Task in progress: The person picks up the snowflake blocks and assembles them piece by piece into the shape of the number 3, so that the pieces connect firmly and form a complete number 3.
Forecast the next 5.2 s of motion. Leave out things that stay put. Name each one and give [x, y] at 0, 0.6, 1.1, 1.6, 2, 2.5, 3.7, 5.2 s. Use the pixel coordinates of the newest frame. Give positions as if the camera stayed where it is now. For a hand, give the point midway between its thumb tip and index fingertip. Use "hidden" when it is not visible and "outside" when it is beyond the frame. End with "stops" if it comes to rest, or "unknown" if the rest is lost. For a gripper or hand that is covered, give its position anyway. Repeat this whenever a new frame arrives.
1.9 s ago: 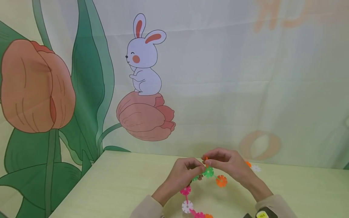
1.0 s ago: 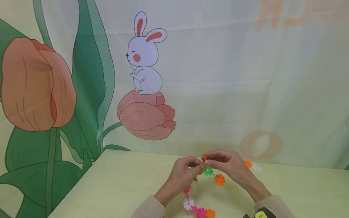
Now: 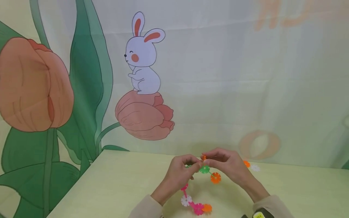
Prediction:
multicolored snowflake block chain: [204, 169] [206, 170] [206, 170] [206, 171] [206, 172] [207, 172] [208, 174] [210, 176]
orange snowflake block: [203, 159] [205, 159] [205, 162] [205, 163] [205, 164] [207, 164] [208, 165] [209, 167]
pink snowflake block: hidden hidden [219, 162] [219, 162] [218, 162] [218, 162] [212, 154] [211, 156]
left hand: [201, 161] [202, 161] [202, 162] [202, 163] [201, 163] [202, 164] [203, 164] [205, 167]
right hand: [202, 156] [203, 156] [218, 143] [218, 151] [214, 159] [214, 159] [210, 147] [208, 150]

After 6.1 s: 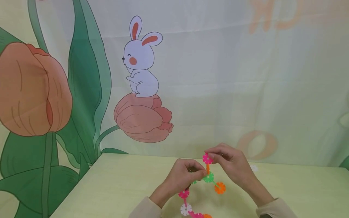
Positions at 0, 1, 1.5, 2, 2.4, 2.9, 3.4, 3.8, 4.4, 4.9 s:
multicolored snowflake block chain: [209, 177] [208, 178] [208, 178] [209, 179] [211, 176] [211, 173] [211, 172] [210, 171] [207, 170] [206, 170]
left hand: [204, 169] [204, 168] [204, 169] [205, 169] [206, 167] [207, 167] [206, 165] [205, 164] [203, 161] [203, 161]
right hand: [205, 152] [204, 153] [205, 158] [207, 159] [208, 156] [210, 154] [211, 154] stops

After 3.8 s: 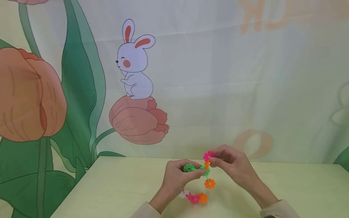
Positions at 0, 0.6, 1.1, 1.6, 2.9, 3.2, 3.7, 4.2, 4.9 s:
multicolored snowflake block chain: [206, 171] [203, 170] [202, 170] [201, 170] [199, 171] [199, 171] [199, 171] [201, 165] [201, 166]
pink snowflake block: [208, 157] [209, 155] [209, 156] [208, 156] [209, 158] [209, 159] [209, 158] [212, 154] [214, 153]

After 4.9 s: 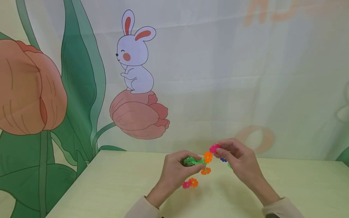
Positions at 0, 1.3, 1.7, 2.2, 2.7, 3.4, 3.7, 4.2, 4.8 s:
multicolored snowflake block chain: [202, 162] [205, 165] [207, 167] stops

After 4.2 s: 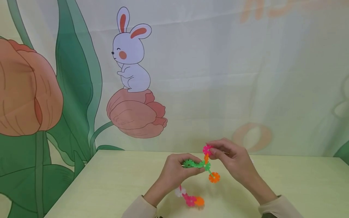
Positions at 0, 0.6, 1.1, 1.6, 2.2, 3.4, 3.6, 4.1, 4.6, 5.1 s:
multicolored snowflake block chain: [206, 166] [206, 165] [207, 165] [205, 172] [204, 169] [204, 169] [204, 169] [206, 172] [207, 174] [206, 176]
orange snowflake block: [206, 159] [206, 159] [206, 160] [203, 163] [201, 163] [201, 163] [201, 163] [204, 166] [204, 167] [204, 169]
pink snowflake block: [207, 150] [207, 150] [206, 152] [201, 156] [199, 155] [198, 156] [198, 155] [201, 157] stops
pink snowflake block: hidden hidden hidden hidden [235, 169] [236, 168] [230, 156] [210, 150] [208, 150] [209, 152]
left hand: [201, 162] [202, 162] [203, 159] [198, 154] [195, 153] [195, 153] [196, 153] [198, 154] stops
right hand: [207, 146] [206, 146] [205, 149] [200, 153] [214, 142] [231, 161] [225, 152] [210, 148] stops

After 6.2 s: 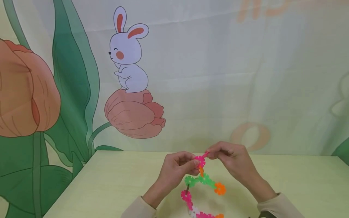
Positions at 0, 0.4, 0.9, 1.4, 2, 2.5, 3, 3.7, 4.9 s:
multicolored snowflake block chain: [203, 179] [203, 180] [204, 183] [203, 179] [204, 182] [204, 187] [203, 187] [202, 177] [200, 171]
orange snowflake block: [201, 171] [201, 173] [202, 176] [201, 172] [202, 172] [203, 179] [202, 178] [198, 169] [196, 163]
pink snowflake block: [200, 161] [200, 162] [202, 165] [200, 162] [199, 162] [199, 164] [196, 164] [192, 159] [191, 155]
pink snowflake block: [206, 154] [206, 155] [205, 159] [204, 155] [200, 154] [200, 155] [195, 156] [190, 152] [188, 147]
left hand: [196, 158] [196, 159] [198, 161] [197, 158] [196, 157] [196, 159] [194, 159] [189, 152] [188, 150]
right hand: [207, 150] [206, 151] [205, 153] [202, 152] [206, 145] [209, 158] [204, 181] [201, 172] [197, 165]

